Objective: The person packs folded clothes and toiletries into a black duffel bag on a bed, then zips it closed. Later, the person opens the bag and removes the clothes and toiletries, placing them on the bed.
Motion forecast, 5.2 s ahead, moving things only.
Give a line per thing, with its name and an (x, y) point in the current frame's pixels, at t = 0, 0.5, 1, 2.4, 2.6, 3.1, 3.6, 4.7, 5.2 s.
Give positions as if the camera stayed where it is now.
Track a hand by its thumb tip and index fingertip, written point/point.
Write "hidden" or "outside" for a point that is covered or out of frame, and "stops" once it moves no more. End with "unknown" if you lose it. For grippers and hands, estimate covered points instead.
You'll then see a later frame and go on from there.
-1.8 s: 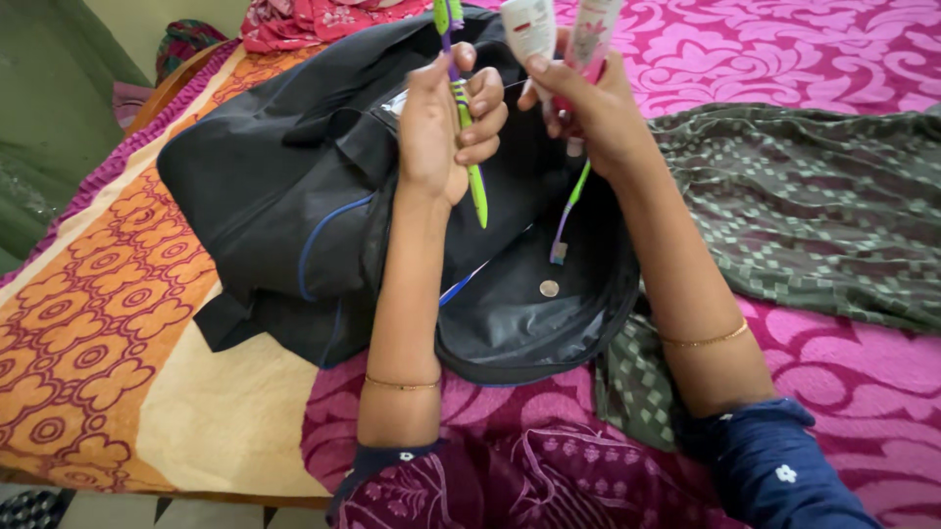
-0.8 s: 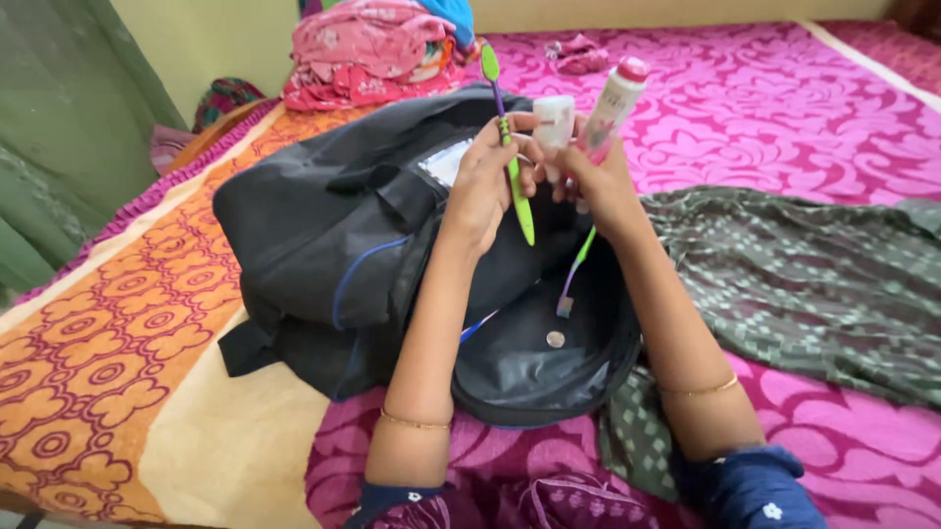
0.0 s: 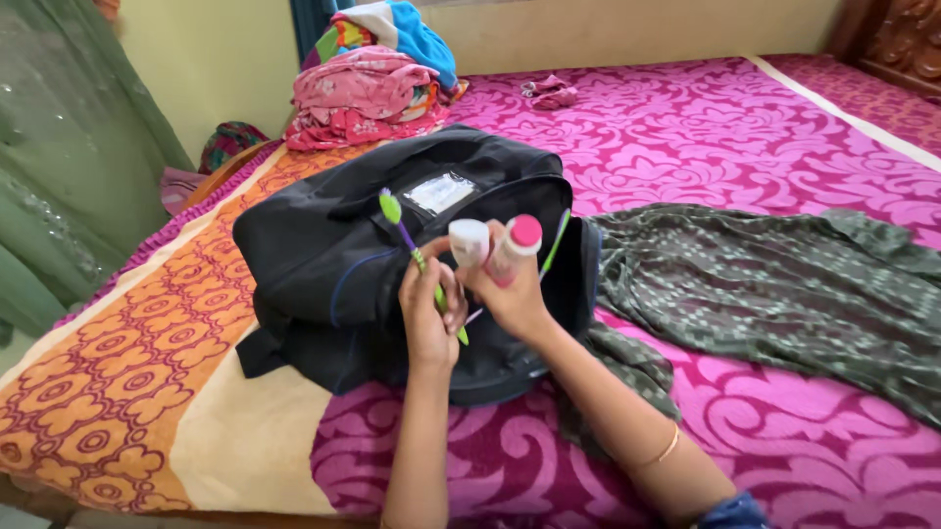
green and purple toothbrush: (422, 264) (449, 306) (426, 317) (474, 269) (478, 236) (488, 270) (479, 269) (498, 284) (475, 274)
white and pink powder bottle: (513, 250) (490, 276) (498, 273) (536, 240) (530, 232) (521, 248) (502, 256) hidden (511, 262)
small white tube: (469, 244) (469, 290) (477, 289) (497, 258) (500, 224) (500, 255) (476, 259) (510, 297) (485, 275)
red and white toothpaste tube: hidden hidden hidden hidden hidden hidden (571, 292) (529, 256) (497, 258)
left hand: (429, 260)/(449, 243) (466, 305)/(469, 290) (469, 309)/(451, 287) (495, 250)/(495, 230) (510, 235)/(504, 217) (525, 263)/(518, 257) (490, 253)/(507, 249) (513, 268)/(525, 273) (521, 282)/(510, 261)
right hand: (464, 271)/(471, 253) (474, 314)/(472, 297) (489, 309)/(498, 280) (533, 260)/(538, 242) (527, 261)/(537, 237) (529, 269)/(528, 250) (574, 256)/(544, 231) (538, 278)/(549, 284) (545, 283)/(541, 267)

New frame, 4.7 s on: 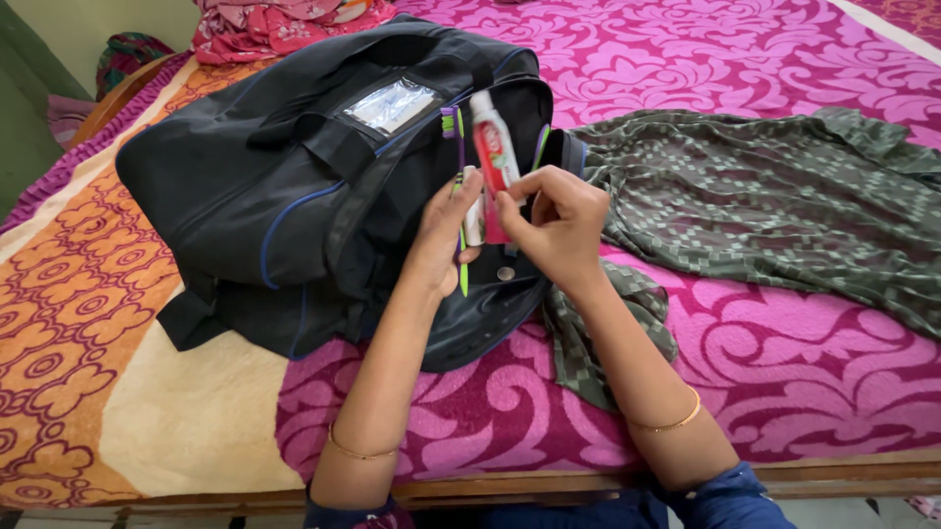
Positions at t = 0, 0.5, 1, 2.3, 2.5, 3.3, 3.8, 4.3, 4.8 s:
green and purple toothbrush: (459, 198) (433, 189) (435, 196) (433, 207) (392, 201) (407, 208) (401, 204) (421, 214) (420, 217)
purple and green toothbrush with blue-white bristles: (535, 162) (535, 162) (536, 181) (491, 171) (446, 169) (445, 187) (445, 182) (468, 187) (463, 189)
blue toothbrush: hidden hidden hidden hidden hidden hidden (492, 282) (544, 147) (482, 185)
white and pink powder bottle: hidden (473, 173) (471, 176) (476, 196) (432, 175) (448, 182) (439, 175) (458, 186) (466, 187)
small white tube: (473, 213) (443, 188) (445, 193) (445, 214) (406, 202) (428, 205) (425, 215) (442, 222) (437, 213)
red and white toothpaste tube: (494, 162) (457, 168) (463, 185) (473, 210) (433, 189) (446, 194) (434, 188) (446, 197) (460, 213)
left hand: (475, 179)/(489, 185) (485, 194)/(471, 171) (487, 206)/(472, 171) (496, 225)/(484, 190) (465, 201)/(443, 155) (478, 204)/(458, 157) (464, 200)/(451, 155) (474, 213)/(469, 164) (488, 210)/(472, 179)
right hand: (505, 188)/(518, 194) (513, 195)/(508, 176) (509, 237)/(509, 230) (541, 152)/(533, 160) (496, 197)/(495, 186) (474, 295)/(445, 255) (488, 269)/(511, 249) (535, 166)/(553, 130) (488, 218)/(491, 177)

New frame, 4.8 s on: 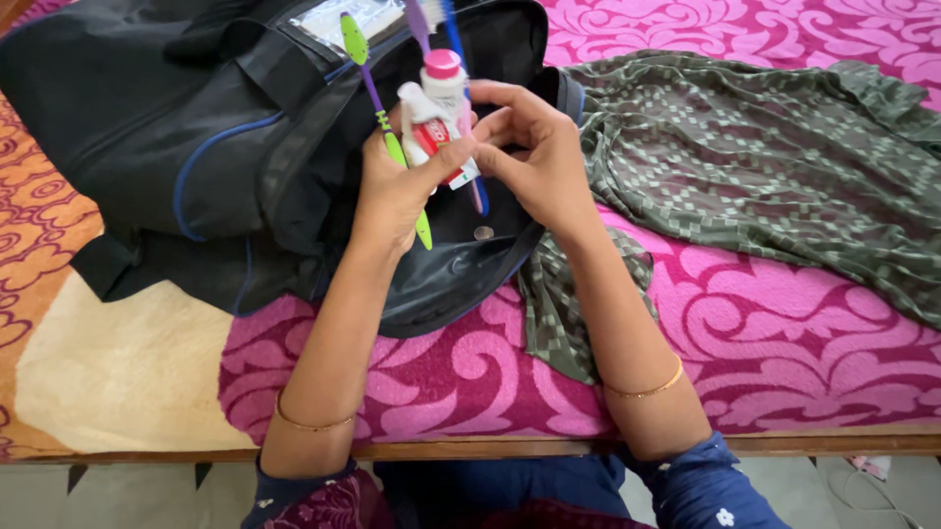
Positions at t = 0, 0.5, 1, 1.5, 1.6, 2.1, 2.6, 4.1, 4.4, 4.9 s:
black duffel bag with blue trim: (272, 140) (272, 140) (272, 140) (272, 140) (272, 140) (319, 158) (335, 119) (270, 67) (267, 84) (249, 120)
green and purple toothbrush: (388, 135) (413, 145) (447, 177) (477, 225) (477, 225) hidden hidden hidden hidden hidden
purple and green toothbrush with blue-white bristles: (441, 85) (469, 94) hidden hidden hidden hidden hidden hidden hidden hidden
blue toothbrush: (466, 110) (499, 104) (500, 150) (502, 193) (502, 193) hidden hidden hidden hidden hidden
white and pink powder bottle: (447, 103) (478, 127) (477, 194) (477, 194) (477, 194) hidden hidden hidden hidden hidden
small white tube: (413, 143) (437, 158) hidden hidden hidden hidden hidden hidden hidden hidden
red and white toothpaste tube: (438, 138) (482, 160) (476, 217) (476, 217) (476, 217) (476, 217) hidden hidden hidden hidden
left hand: (472, 142)/(455, 105) (474, 163)/(452, 103) (480, 201)/(438, 132) (486, 221)/(451, 173) (519, 328)/(489, 262) (437, 225)/(439, 217) (481, 148)/(476, 12) (402, 78)/(390, 16) (324, 89)/(309, 89) (292, 105)/(275, 42)
right hand: (471, 151)/(477, 102) (473, 169)/(476, 155) (486, 145)/(485, 143) (596, 72)/(584, 77) (598, 77)/(587, 79) (604, 65)/(595, 63) (582, 45)/(551, 75) outside/(413, 0) (292, 63)/(327, 81) (344, 122)/(325, 89)

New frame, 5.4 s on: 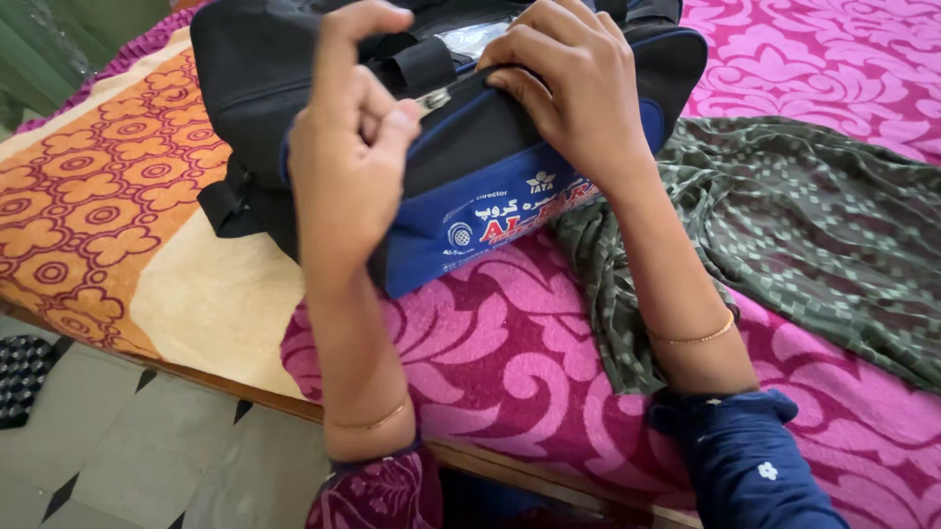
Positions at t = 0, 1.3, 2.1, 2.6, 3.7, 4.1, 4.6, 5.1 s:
black duffel bag with blue trim: (434, 125) (436, 106) (480, 72) (475, 93) (456, 67) (439, 61) (449, 90) (454, 99)
left hand: (405, 113)/(384, 35) (537, 9)/outside (560, 21)/outside (542, 34)/outside (542, 87)/(529, 21) outside outside (526, 87)/(514, 22)
right hand: (496, 79)/(501, 67) (617, 79)/(623, 83) (633, 94)/(629, 57) (625, 82)/(618, 54) (605, 52)/(607, 44) (567, 84)/(577, 66) outside outside

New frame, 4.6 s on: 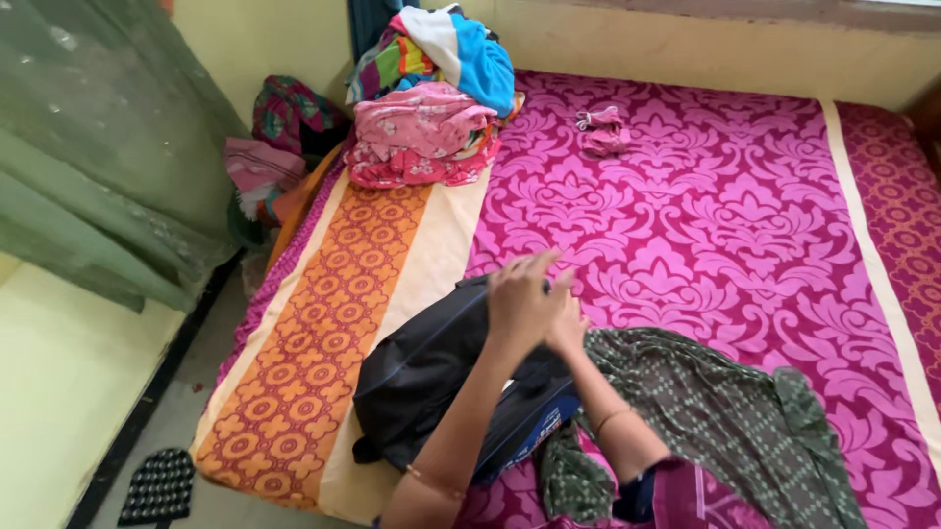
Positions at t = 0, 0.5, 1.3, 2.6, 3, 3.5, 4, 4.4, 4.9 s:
black duffel bag with blue trim: (463, 382) (466, 361) (469, 366) (474, 373) (464, 371) (465, 359) stops
left hand: (569, 281)/(559, 262) (504, 332)/(494, 291) (533, 266)/(520, 275) (460, 368)/(458, 379) (388, 418)/(386, 428) (383, 410)/(384, 420) (375, 411)/(363, 418) (423, 384)/(429, 369) (413, 330)/(408, 281)
right hand: (533, 309)/(545, 286) (550, 298)/(541, 282) (546, 298)/(552, 300) (556, 313)/(549, 304) (471, 383)/(471, 369) (442, 400)/(431, 379) (458, 437)/(464, 428) (467, 424)/(473, 418) (486, 420)/(495, 418)

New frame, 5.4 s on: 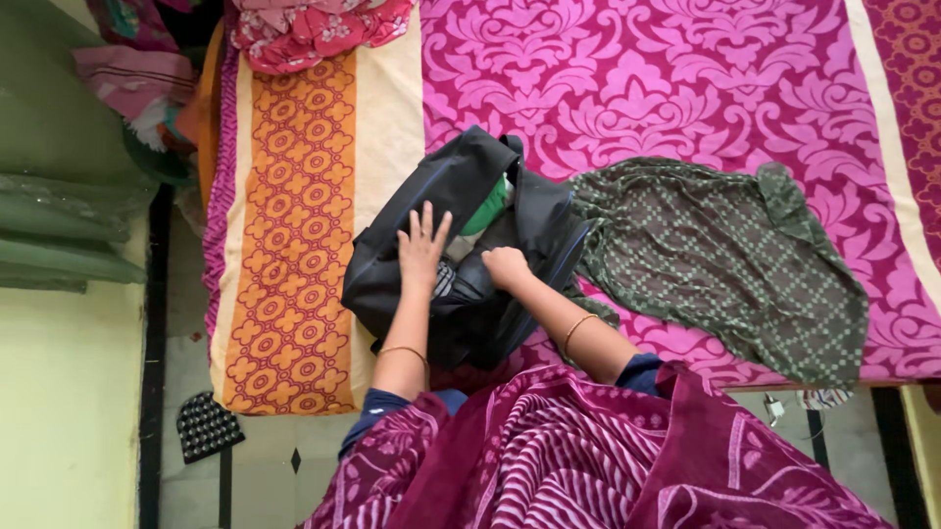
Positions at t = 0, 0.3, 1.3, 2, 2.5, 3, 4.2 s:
black duffel bag with blue trim: (463, 250) (454, 248) (463, 266) (454, 260) (459, 260) (457, 271) (450, 268)
folded green and white garment: (487, 209) (487, 209) (457, 206) (554, 128) (569, 132) stops
bundle of black printed and grey checked clothes: hidden hidden hidden (462, 196) (462, 196) (452, 222) (463, 209)
left hand: (433, 248)/(447, 209) (343, 209)/(324, 160) (445, 188)/(433, 176) (413, 154)/(422, 167) (420, 166)/(419, 178) (435, 186)/(423, 174) (435, 189)/(418, 170)
right hand: (493, 268)/(490, 260) (502, 284)/(503, 251) (469, 225)/(500, 196) (586, 145)/(576, 141) (467, 227)/(456, 212) (445, 205)/(433, 186) (477, 222)/(464, 212)

